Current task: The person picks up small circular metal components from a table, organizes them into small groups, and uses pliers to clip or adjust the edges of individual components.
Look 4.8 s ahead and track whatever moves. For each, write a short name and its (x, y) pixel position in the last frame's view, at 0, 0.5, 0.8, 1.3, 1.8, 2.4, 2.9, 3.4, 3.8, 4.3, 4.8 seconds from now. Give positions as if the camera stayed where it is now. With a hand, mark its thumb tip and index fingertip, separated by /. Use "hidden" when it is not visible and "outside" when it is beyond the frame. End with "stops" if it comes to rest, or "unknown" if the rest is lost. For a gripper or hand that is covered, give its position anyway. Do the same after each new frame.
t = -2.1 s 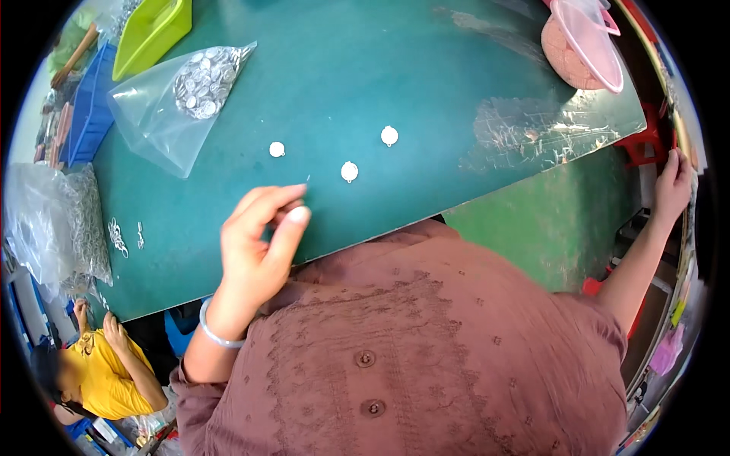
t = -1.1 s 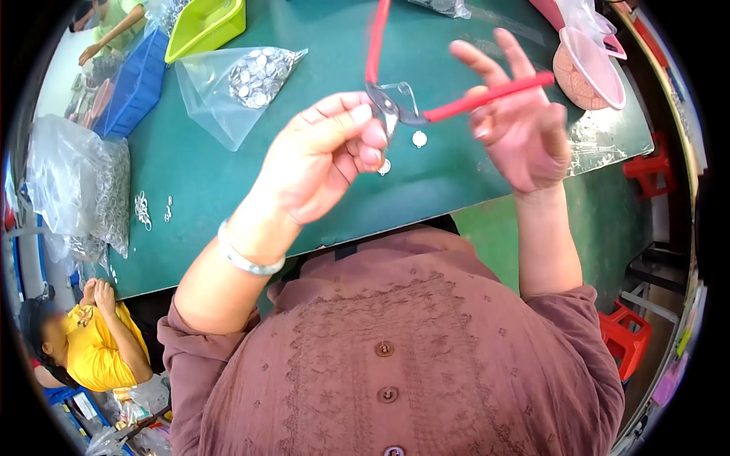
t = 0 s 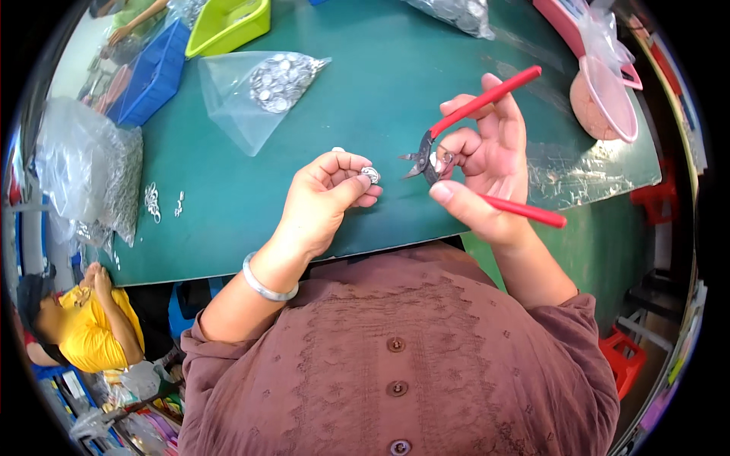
red-handled cutting pliers: (431, 162) (244, 217) (181, 276) (165, 297) (159, 297) (162, 305) (162, 313) (165, 314) (162, 300) (185, 253) (191, 251)
small round metal component: (371, 176) (260, 222) (211, 258) (197, 272) hidden hidden hidden (192, 289) stops
left hand: (368, 177)/(367, 171) (250, 225)/(252, 218) (202, 266)/(206, 257) (189, 281)/(196, 275) (190, 279)/(196, 278) (186, 288)/(194, 287) (179, 299)/(186, 297) (187, 297)/(193, 296) stops
right hand: (436, 189)/(489, 76) (262, 248)/(277, 100) (211, 295)/(157, 206) (193, 310)/(135, 261) (188, 310)/(133, 271) (185, 309)/(135, 283) (182, 315)/(133, 293) (186, 312)/(135, 292) (173, 301)/(131, 258) (172, 256)/(165, 196) (178, 254)/(173, 195)

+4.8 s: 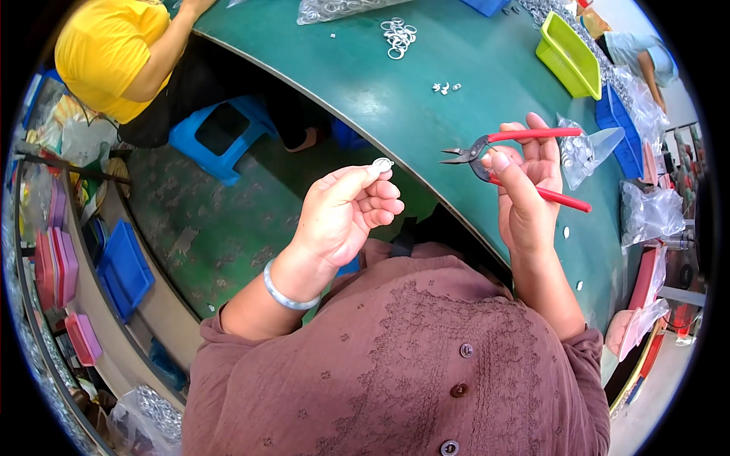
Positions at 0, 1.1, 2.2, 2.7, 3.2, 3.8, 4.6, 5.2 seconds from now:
red-handled cutting pliers: (476, 156) (482, 202) (464, 134) (465, 144) (469, 142) (454, 137) (445, 130) (486, 141)
small round metal component: (382, 165) (319, 68) (392, 148) (418, 159) (422, 153) (415, 148) (410, 141) (386, 134)
left hand: (369, 165)/(386, 171) (311, 67)/(316, 80) (377, 144)/(392, 133) (408, 159)/(419, 145) (412, 154)/(421, 140) (406, 149)/(414, 138) (398, 144)/(408, 132) (377, 135)/(385, 123)
right hand: (501, 157)/(526, 116) (503, 195)/(519, 155) (479, 172)/(533, 89) (452, 201)/(539, 112) (447, 203)/(545, 123) (429, 196)/(524, 117) (430, 185)/(515, 112) (495, 169)/(554, 115)

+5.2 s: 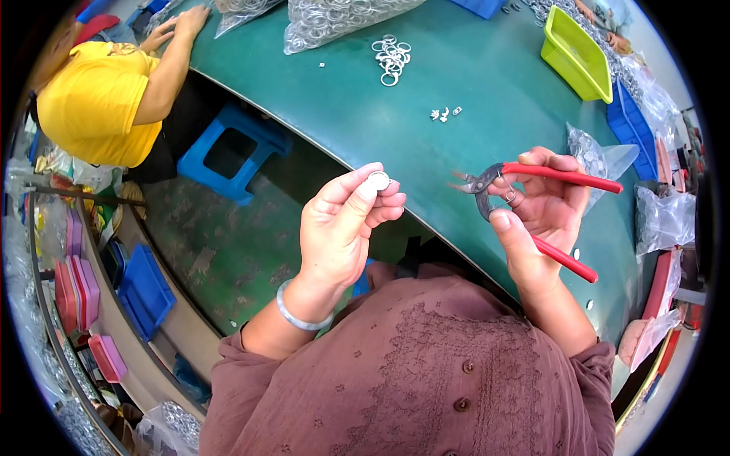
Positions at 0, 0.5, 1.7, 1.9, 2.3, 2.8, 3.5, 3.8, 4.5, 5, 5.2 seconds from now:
red-handled cutting pliers: (482, 187) (472, 195) (452, 209) (449, 208) (450, 208) (455, 206) (456, 208) (451, 212) (500, 196) (502, 212) (495, 228)
small round metal component: (379, 181) (394, 188) (416, 201) (415, 200) (414, 198) (415, 201) (417, 200) (417, 199) (385, 177) (411, 193) (436, 210)
left hand: (369, 184)/(378, 168) (382, 191)/(389, 175) (409, 206)/(414, 189) (409, 205)/(414, 190) (410, 206)/(414, 189) (408, 204)/(416, 190) (410, 202)/(418, 190) (409, 201)/(419, 190) (372, 180)/(387, 167) (403, 193)/(401, 166) (429, 209)/(422, 175)
right hand: (492, 218)/(560, 152) (474, 244)/(560, 162) (429, 272)/(531, 200) (430, 267)/(531, 199) (427, 266)/(525, 199) (436, 264)/(532, 196) (439, 259)/(525, 201) (438, 258)/(519, 201) (502, 223)/(565, 184) (496, 253)/(570, 200) (480, 275)/(572, 223)

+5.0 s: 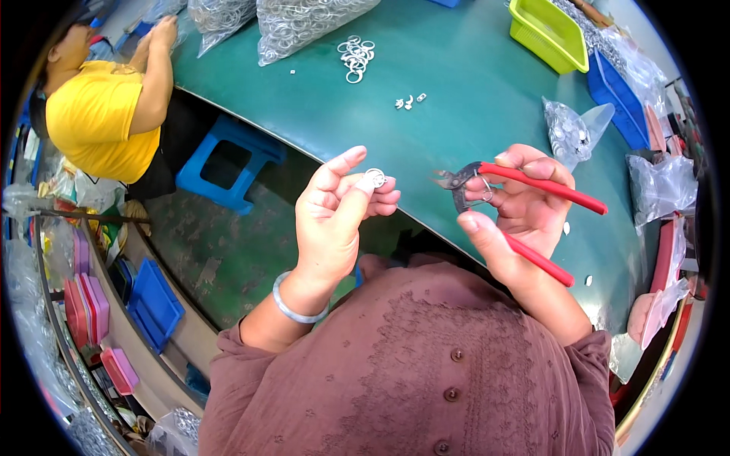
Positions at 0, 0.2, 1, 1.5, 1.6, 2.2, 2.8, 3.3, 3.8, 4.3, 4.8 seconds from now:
red-handled cutting pliers: (460, 184) (448, 197) (473, 211) (489, 211) (492, 212) (498, 213) (499, 213) (525, 197) (507, 214) (497, 215) (495, 214)
small round metal component: (375, 178) (401, 192) (432, 200) (442, 199) (443, 200) (449, 200) (453, 202) (448, 191) (456, 195) stops
left hand: (366, 178)/(365, 154) (392, 190)/(385, 161) (431, 199)/(424, 171) (442, 198)/(432, 168) (442, 199)/(432, 168) (448, 199)/(442, 170) (453, 199)/(446, 172) (451, 187)/(440, 179) (456, 194)/(449, 186) (460, 194)/(453, 189) (457, 193)/(449, 177)
right hand: (460, 225)/(533, 163) (445, 248)/(529, 181) (450, 263)/(529, 204) (462, 253)/(538, 209) (463, 251)/(538, 210) (472, 251)/(544, 208) (477, 245)/(546, 207) (512, 230)/(569, 187) (475, 262)/(549, 220) (475, 265)/(508, 232) (464, 261)/(529, 227)

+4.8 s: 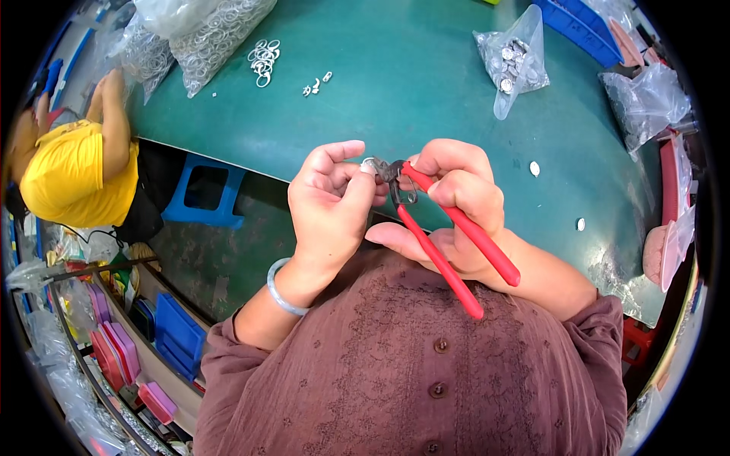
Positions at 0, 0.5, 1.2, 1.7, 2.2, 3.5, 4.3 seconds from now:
red-handled cutting pliers: (395, 178) (390, 178) (444, 154) (449, 161) (467, 166) (472, 188) (458, 194)
small round metal component: (371, 168) (369, 167) (360, 150) (368, 150) (379, 152) (401, 158) (402, 163)
left hand: (369, 164)/(361, 149) (366, 164)/(362, 148) (347, 150)/(354, 146) (353, 150)/(361, 146) (376, 154)/(375, 144) (394, 166)/(387, 145) (397, 173)/(388, 148)
right hand: (382, 238)/(431, 184) (379, 240)/(431, 189) (455, 171)/(512, 123) (461, 176)/(515, 129) (469, 190)/(528, 140) (442, 251)/(532, 184) (427, 256)/(489, 206)

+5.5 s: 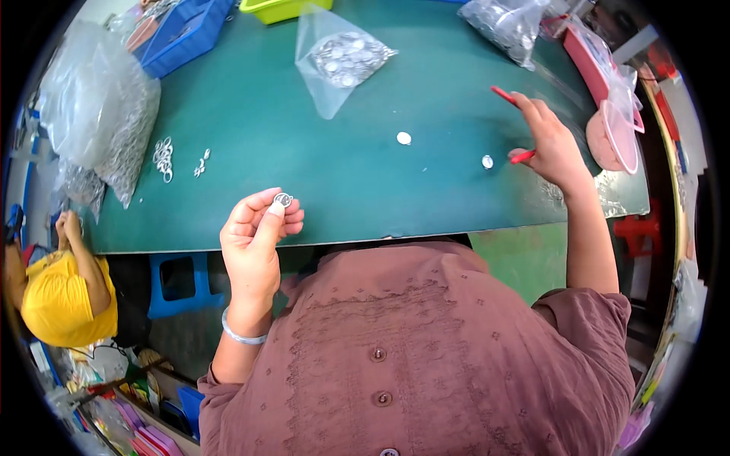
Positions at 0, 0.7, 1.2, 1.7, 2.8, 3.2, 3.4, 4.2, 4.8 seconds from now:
red-handled cutting pliers: (534, 135) (564, 143) stops
small round metal component: (283, 201) (341, 179) (349, 165) (356, 153) hidden hidden hidden hidden hidden
small round metal component: (487, 162) (487, 162) (487, 162) (486, 164) (444, 150) (438, 149) (438, 149) (431, 154) (434, 145)
left hand: (275, 205)/(277, 190) (330, 173)/(339, 171) (354, 163)/(359, 159) (382, 153)/(380, 147) (434, 148)/(432, 153) (430, 147)/(428, 152) (428, 146)/(428, 153) (419, 141)/(421, 157) (418, 145)/(422, 148)
right hand: (517, 154)/(516, 97) (532, 142)/(529, 113) (495, 174)/(490, 159) (491, 170)/(487, 158) (453, 145)/(441, 151) (451, 149)/(437, 149) (448, 148)/(436, 151) (445, 157)/(440, 145) (445, 147)/(436, 148)

